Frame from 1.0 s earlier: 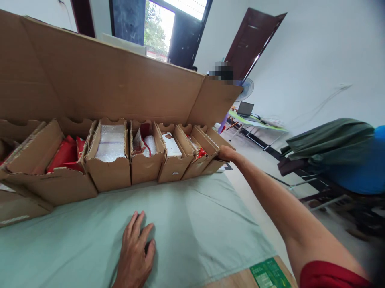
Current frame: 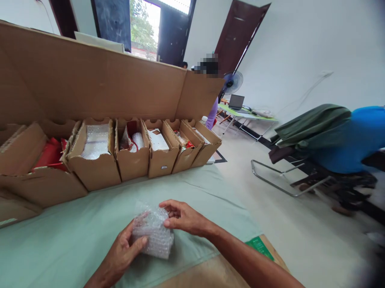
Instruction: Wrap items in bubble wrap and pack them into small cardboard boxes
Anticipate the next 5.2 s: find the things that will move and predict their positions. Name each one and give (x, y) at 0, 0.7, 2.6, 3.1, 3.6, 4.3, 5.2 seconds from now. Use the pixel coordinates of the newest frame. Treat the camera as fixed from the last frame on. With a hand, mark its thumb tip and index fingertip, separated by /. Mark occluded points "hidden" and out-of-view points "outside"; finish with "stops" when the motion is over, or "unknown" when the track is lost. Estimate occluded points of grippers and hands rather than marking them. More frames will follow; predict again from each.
stack of bubble wrap sheets: (153, 232) (142, 237) (139, 231) (139, 232) (124, 220) (130, 219) (121, 214)
small bubble wrap piece: (158, 142) (158, 142) (158, 142) (158, 145) (129, 223) hidden hidden
left hand: (146, 233)/(149, 217) (135, 227)/(139, 227) (134, 221)/(136, 209) (135, 221)/(137, 211) (122, 214)/(126, 203) (120, 212)/(125, 203) (110, 209)/(117, 199)

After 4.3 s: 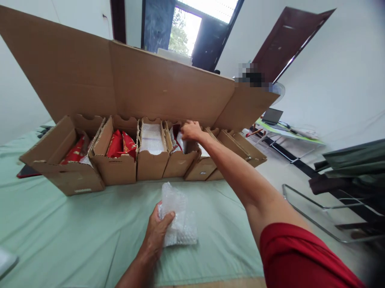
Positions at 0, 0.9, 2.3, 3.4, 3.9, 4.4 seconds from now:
stack of bubble wrap sheets: (178, 218) (170, 211) (165, 208) (159, 208) (160, 210) (170, 222)
long bubble wrap sheet: hidden hidden hidden hidden (65, 131) (171, 206)
left hand: (174, 209)/(169, 200) (167, 203)/(163, 195) (167, 205)/(165, 197) (164, 203)/(161, 191) (162, 202)/(162, 195) (170, 215)/(171, 202)
right hand: (183, 133)/(182, 131) (155, 145)/(152, 143) (117, 150)/(118, 152) (80, 154)/(77, 158) (91, 123)/(94, 128) (190, 232)/(187, 240)

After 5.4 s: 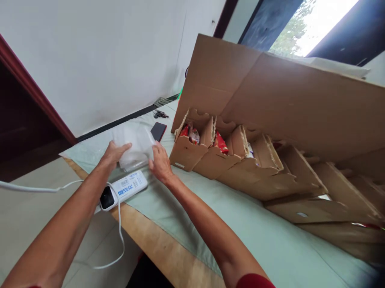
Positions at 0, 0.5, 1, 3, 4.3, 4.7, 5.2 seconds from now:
stack of bubble wrap sheets: (134, 144) (131, 146) (126, 148) stops
small cardboard box with white Super carton: (358, 224) (358, 224) (358, 224) outside (295, 226) (275, 213) (284, 212)
left hand: (134, 142)/(126, 139) (130, 149)/(115, 138) (123, 142)/(104, 130) (210, 265)/(219, 256) (257, 230)/(241, 203) (237, 216)/(229, 206) (235, 222)/(226, 202)
right hand: (151, 160)/(150, 147) (151, 160)/(153, 149) (151, 171)/(150, 160) outside (320, 268)/(314, 243) (370, 257)/(380, 251) (356, 258)/(352, 253)

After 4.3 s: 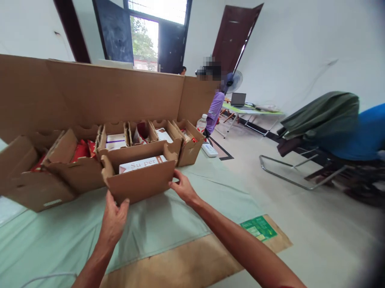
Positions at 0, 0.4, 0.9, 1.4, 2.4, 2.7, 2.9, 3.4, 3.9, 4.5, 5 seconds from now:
long bubble wrap sheet: hidden hidden hidden hidden outside (33, 251) (97, 250) (140, 233) (141, 224) (149, 226) (141, 226)
left hand: (129, 194)/(119, 183) (118, 195)/(116, 192) (120, 201)/(114, 191) (105, 254)/(110, 228) (105, 244)/(107, 223) (30, 271)/(72, 238) (61, 255)/(98, 235) (129, 251)/(133, 250) (104, 240)/(101, 243) (109, 236)/(106, 236) (78, 231)/(78, 220)
right hand: (169, 183)/(165, 171) (193, 156)/(198, 149) (192, 160)/(193, 159) (88, 239)/(72, 248) outside (51, 210)/(52, 213) (113, 218)/(113, 216) (160, 230)/(156, 211) (176, 195)/(178, 195) (178, 203)/(178, 197) (185, 207)/(184, 203)

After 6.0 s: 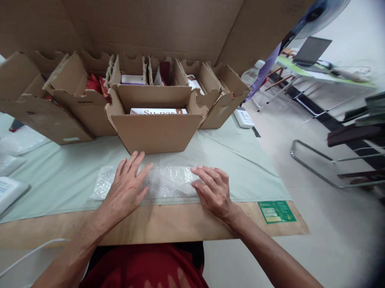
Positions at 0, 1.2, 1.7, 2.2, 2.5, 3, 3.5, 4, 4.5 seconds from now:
long bubble wrap sheet: (154, 182) (154, 207) (158, 205) (152, 199) (156, 186) (154, 185) (153, 186) (156, 182) (159, 174)
left hand: (143, 182)/(151, 169) (129, 204)/(131, 182) (112, 193)/(106, 177) (92, 184)/(92, 188) (108, 170)/(106, 171) (144, 195)/(143, 175) (140, 219)/(139, 189) (101, 195)/(106, 191) (107, 181)/(106, 184)
right hand: (197, 183)/(192, 188) (180, 208)/(172, 190) (213, 188)/(212, 178) (208, 179)/(207, 180) (205, 169)/(204, 166) (171, 190)/(171, 170) (200, 214)/(193, 202) (213, 192)/(204, 183) (203, 169)/(208, 159)

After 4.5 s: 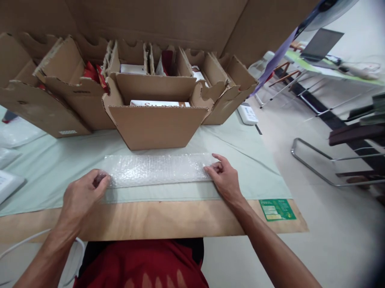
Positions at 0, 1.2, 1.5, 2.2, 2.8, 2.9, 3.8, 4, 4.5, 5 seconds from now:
long bubble wrap sheet: (159, 170) (142, 186) (127, 185) (108, 163) (110, 167) (113, 173) (131, 192) (132, 192) (134, 187) (132, 201)
left hand: (106, 176)/(105, 180) (83, 147)/(83, 145) (87, 132)/(89, 131) (108, 191)/(102, 175) (111, 193)/(99, 177) (115, 207)/(106, 190) (119, 216)/(121, 209) (122, 223)/(120, 209) (120, 197)/(119, 190) (132, 214)/(140, 193)
right hand: (205, 166)/(210, 155) (180, 206)/(177, 179) (156, 218)/(146, 215) (114, 165)/(113, 160) (135, 188)/(128, 188) (136, 196)/(128, 196) (146, 226)/(140, 215) (144, 222)/(137, 217) (146, 208)/(138, 200) (143, 214)/(137, 211)

